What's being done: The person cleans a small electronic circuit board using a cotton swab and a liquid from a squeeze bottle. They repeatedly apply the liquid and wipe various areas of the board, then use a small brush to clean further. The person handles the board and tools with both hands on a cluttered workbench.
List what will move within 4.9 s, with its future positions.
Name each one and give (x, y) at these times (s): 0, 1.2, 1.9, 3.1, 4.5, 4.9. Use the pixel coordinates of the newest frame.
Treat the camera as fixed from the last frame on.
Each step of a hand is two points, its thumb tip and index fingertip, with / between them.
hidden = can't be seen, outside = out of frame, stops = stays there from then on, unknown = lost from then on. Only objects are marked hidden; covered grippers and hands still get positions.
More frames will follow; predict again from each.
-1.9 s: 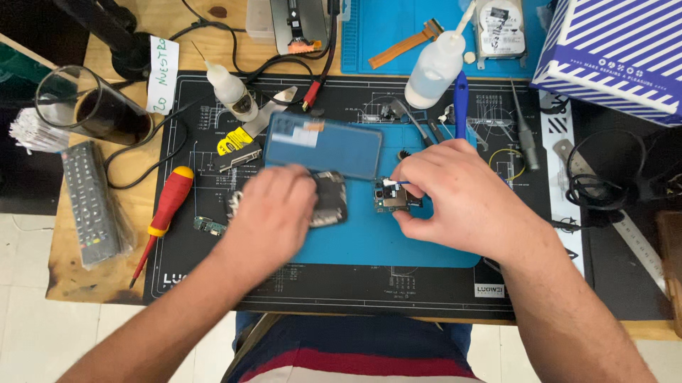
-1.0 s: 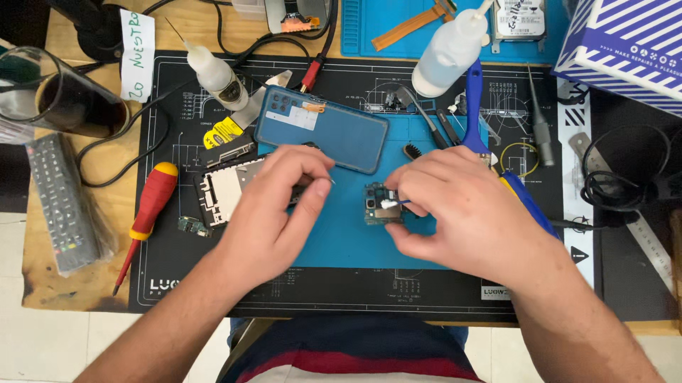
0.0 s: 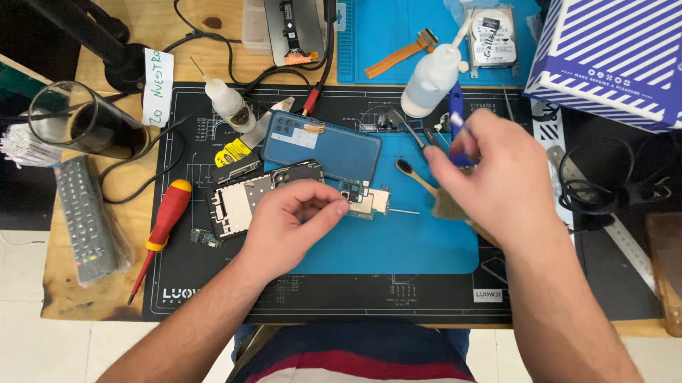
phone circuit board with metal shields: (365, 199) (322, 172) (310, 165) (305, 150) (295, 150) (294, 152)
blue-stemmed cotton swab: hidden hidden (398, 244) (343, 256) hidden (484, 219)
blue-handled paintbrush: (458, 156) (403, 225) (358, 251) (319, 278) (369, 253) (437, 237)
left hand: (343, 205)/(344, 207) (304, 180)/(305, 180) (291, 175)/(293, 175) (282, 162)/(284, 161) (270, 157)/(273, 156) (271, 160)/(273, 157)
right hand: (433, 152)/(476, 162) (380, 205)/(441, 221) (355, 221)/(381, 236) (315, 247)/(328, 247) (358, 226)/(396, 247) (418, 207)/(472, 246)

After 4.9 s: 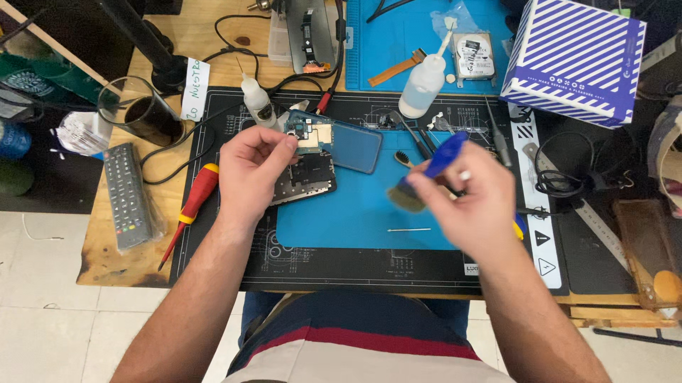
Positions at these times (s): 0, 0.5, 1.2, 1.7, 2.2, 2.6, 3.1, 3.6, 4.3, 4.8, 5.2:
blue-stemmed cotton swab: (466, 178) (478, 195) (474, 212) (485, 204) (483, 247) (443, 244) (381, 239) (368, 217) (332, 243) (476, 227) (525, 232)
blue-handled paintbrush: (426, 173) (443, 186) (448, 211) (446, 192) (445, 209) (416, 208) (352, 231) (344, 203) (297, 229) (429, 213) (468, 218)
thin wooden stick: (409, 230) (409, 230) (406, 237) (405, 201) (382, 275) stops
left hand: (293, 141)/(294, 140) (298, 141)/(298, 141) (304, 147)/(301, 150) (304, 146)/(301, 150) (303, 149)/(303, 148) (303, 149)/(301, 148) (302, 147)/(301, 148) (299, 146)/(298, 146) (296, 143)/(296, 143) (300, 149)/(298, 152) (298, 149)/(296, 152)
right hand: (413, 173)/(457, 200) (426, 182)/(469, 206) (434, 208)/(478, 225) (433, 194)/(479, 217) (428, 208)/(478, 258) (403, 208)/(439, 246) (344, 230)/(380, 250) (343, 201)/(370, 220) (283, 242)/(332, 247) (425, 224)/(472, 236) (461, 229)/(523, 240)

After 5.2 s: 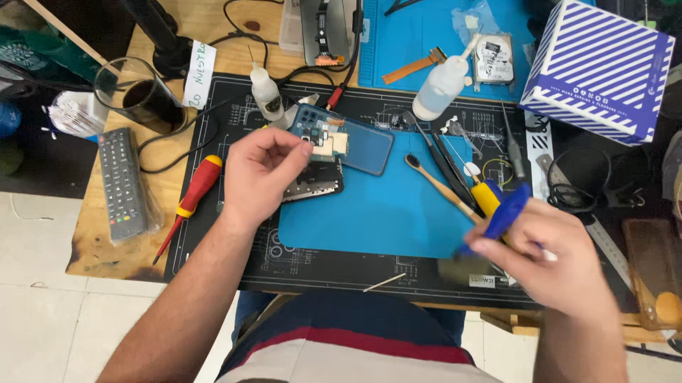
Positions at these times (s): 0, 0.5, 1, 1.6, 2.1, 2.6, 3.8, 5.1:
phone circuit board with metal shields: (326, 144) (348, 166) (372, 201) (376, 221) (375, 217) (377, 222) (373, 224) (372, 225)
blue-stemmed cotton swab: (545, 253) (493, 200) (487, 198) (399, 221) (407, 203) (417, 195) (385, 213) (381, 213)
blue-handled paintbrush: (486, 234) (469, 218) (471, 208) (462, 186) stops
left hand: (309, 147)/(307, 150) (333, 169)/(329, 171) (359, 207)/(360, 209) (365, 233)/(366, 232) (361, 216)/(362, 213) (364, 217)/(363, 213) (358, 212)/(364, 212) (358, 212)/(363, 212)
right hand: (475, 243)/(543, 261) (460, 219)/(510, 216) (464, 208)/(479, 199) (386, 244)/(405, 223) (387, 223)/(417, 209) (412, 207)/(421, 199) (384, 214)/(388, 215) (387, 206)/(387, 212)

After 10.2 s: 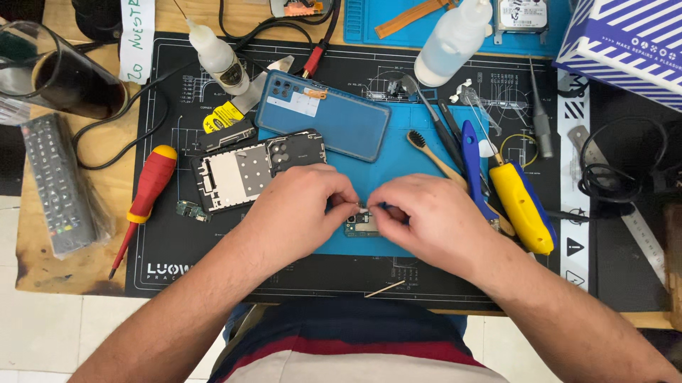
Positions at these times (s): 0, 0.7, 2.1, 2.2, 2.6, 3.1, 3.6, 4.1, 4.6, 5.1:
blue-stemmed cotton swab: (377, 209) (395, 183) (387, 202) (386, 205) (385, 207) (385, 208) (386, 215) (388, 218) (387, 218) (376, 235)
right hand: (373, 203)/(372, 207) (381, 192)/(374, 188) (380, 206)/(373, 196) (380, 207)/(371, 199) (378, 205)/(368, 202) (381, 205)/(369, 202) (381, 210)/(371, 211) (384, 210)/(373, 214) (384, 212)/(375, 215) (389, 228)/(379, 221)

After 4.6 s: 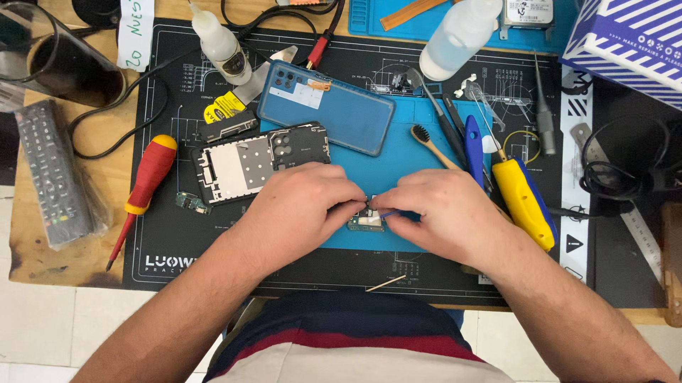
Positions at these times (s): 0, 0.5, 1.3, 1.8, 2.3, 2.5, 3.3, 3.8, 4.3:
blue-stemmed cotton swab: (389, 213) (377, 230) (389, 202) (387, 214) (380, 222) (378, 220) (378, 224) (375, 225) (376, 217)
left hand: (354, 198)/(360, 201) (353, 201)/(361, 199) (349, 196)/(360, 196) (352, 210)/(358, 209) stops
right hand: (386, 206)/(377, 210) (391, 223)/(381, 216) (396, 204)/(382, 193) (380, 220)/(373, 205) (383, 223)/(375, 208) (383, 222)/(374, 207) (384, 221)/(378, 211) (384, 223)/(377, 209) (384, 221)/(375, 204)

